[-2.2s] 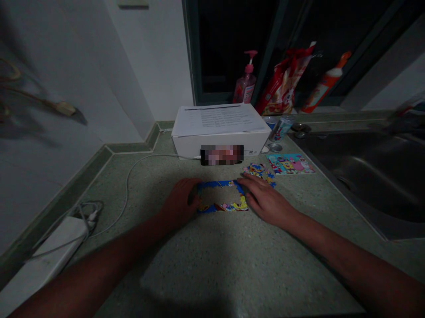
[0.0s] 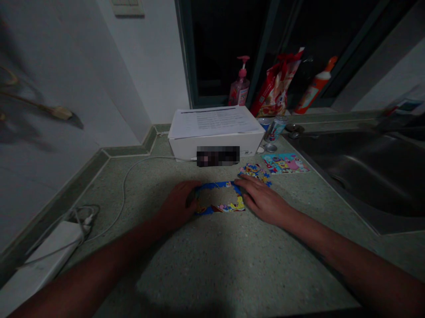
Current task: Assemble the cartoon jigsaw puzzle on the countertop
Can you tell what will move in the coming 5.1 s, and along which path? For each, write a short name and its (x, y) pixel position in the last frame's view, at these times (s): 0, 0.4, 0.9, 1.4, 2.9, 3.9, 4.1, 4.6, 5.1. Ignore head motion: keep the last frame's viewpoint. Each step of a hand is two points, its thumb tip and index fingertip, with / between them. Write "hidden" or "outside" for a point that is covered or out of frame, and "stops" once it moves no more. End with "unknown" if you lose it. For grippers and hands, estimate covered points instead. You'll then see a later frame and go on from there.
left hand: (192, 200)/(202, 186) (192, 201)/(202, 185) (193, 201)/(202, 186) (191, 191)/(195, 187) (187, 185)/(191, 185) (187, 187)/(190, 188) (186, 189)/(190, 191) (187, 191)/(190, 193) (187, 193)/(191, 196)
right hand: (245, 195)/(232, 184) (245, 195)/(232, 184) (245, 195)/(232, 184) (258, 180)/(246, 173) (257, 178)/(252, 173) (256, 184)/(253, 182) (256, 184)/(252, 181) (257, 184)/(254, 184) (258, 184)/(255, 184)

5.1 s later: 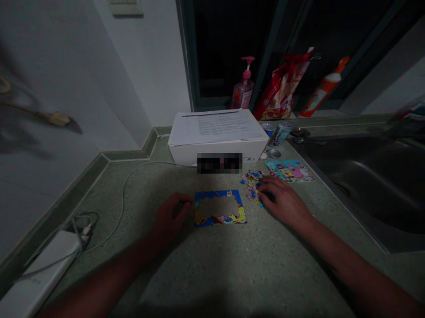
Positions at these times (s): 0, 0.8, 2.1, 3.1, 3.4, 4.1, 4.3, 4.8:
left hand: (188, 201)/(191, 203) (189, 204)/(192, 206) (189, 198)/(194, 196) (198, 186)/(203, 184) stops
right hand: (261, 192)/(258, 192) (261, 192)/(259, 191) (256, 190)/(251, 188) (268, 179)/(258, 171) (270, 179)/(258, 171) (269, 181)/(255, 173) (271, 179)/(258, 171) (274, 179)/(262, 170)

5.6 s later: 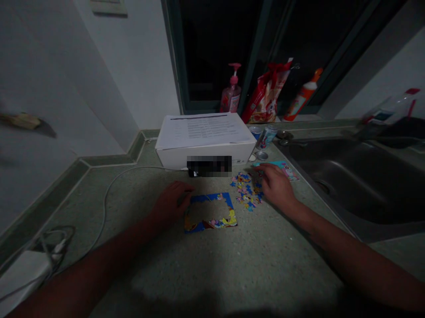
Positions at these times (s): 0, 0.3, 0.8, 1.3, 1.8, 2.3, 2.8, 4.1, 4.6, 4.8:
pink and white cartoon jigsaw piece: hidden hidden (250, 174) (251, 174) (250, 172) (237, 183) (215, 211) stops
left hand: (188, 194)/(194, 191) (188, 194)/(194, 191) (189, 195)/(195, 192) (189, 194)/(194, 191) (189, 195)/(195, 192) (193, 198)/(199, 197) (209, 222)/(212, 224) (206, 217)/(209, 220) (205, 218)/(210, 221) (202, 214)/(207, 215)
right hand: (264, 178)/(253, 170) (262, 177)/(252, 170) (251, 175)/(249, 171) (255, 174)/(250, 169) (253, 175)/(248, 168) (241, 186)/(236, 183) (217, 216)/(215, 207) (216, 217)/(212, 211) (216, 218)/(212, 213) (219, 214)/(215, 209)

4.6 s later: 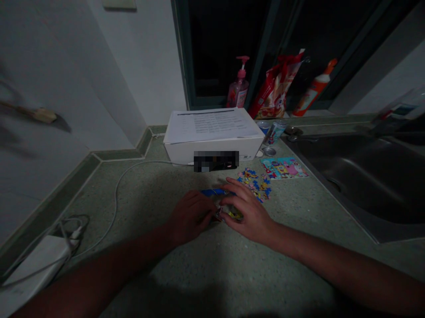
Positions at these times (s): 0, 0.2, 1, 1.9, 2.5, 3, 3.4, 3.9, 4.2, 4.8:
pink and white cartoon jigsaw piece: (219, 209) (221, 208) (228, 194) stops
left hand: (213, 211)/(218, 214) (210, 207)/(215, 208) (192, 187)/(195, 185) (192, 187)/(196, 185) (193, 186)/(196, 185) (190, 183)/(194, 183) (192, 182)/(194, 183) (194, 182)/(197, 182) stops
right hand: (223, 212)/(220, 207) (226, 208)/(223, 203) (232, 197)/(230, 192) (230, 198)/(227, 193) (234, 196)/(227, 194) (261, 173)/(257, 174) (257, 174)/(253, 174) (256, 175)/(252, 175) (253, 178)/(250, 177) (252, 179)/(248, 178)

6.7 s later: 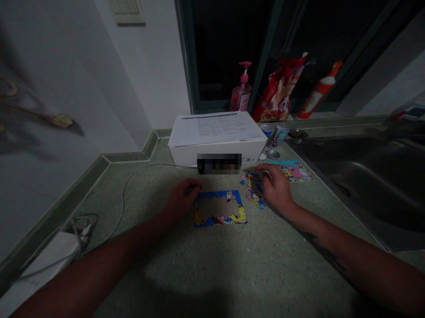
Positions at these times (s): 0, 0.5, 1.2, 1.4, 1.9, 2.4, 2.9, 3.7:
yellow patterned jigsaw piece: hidden hidden hidden hidden (255, 200) (254, 202) (255, 205) (263, 218)
right hand: (264, 176)/(255, 171) (276, 171)/(267, 165) (279, 172)/(267, 164) (276, 177)/(265, 174) (259, 199)/(256, 199) (259, 204)/(258, 205) (260, 205)/(260, 206) (277, 197)/(272, 199)

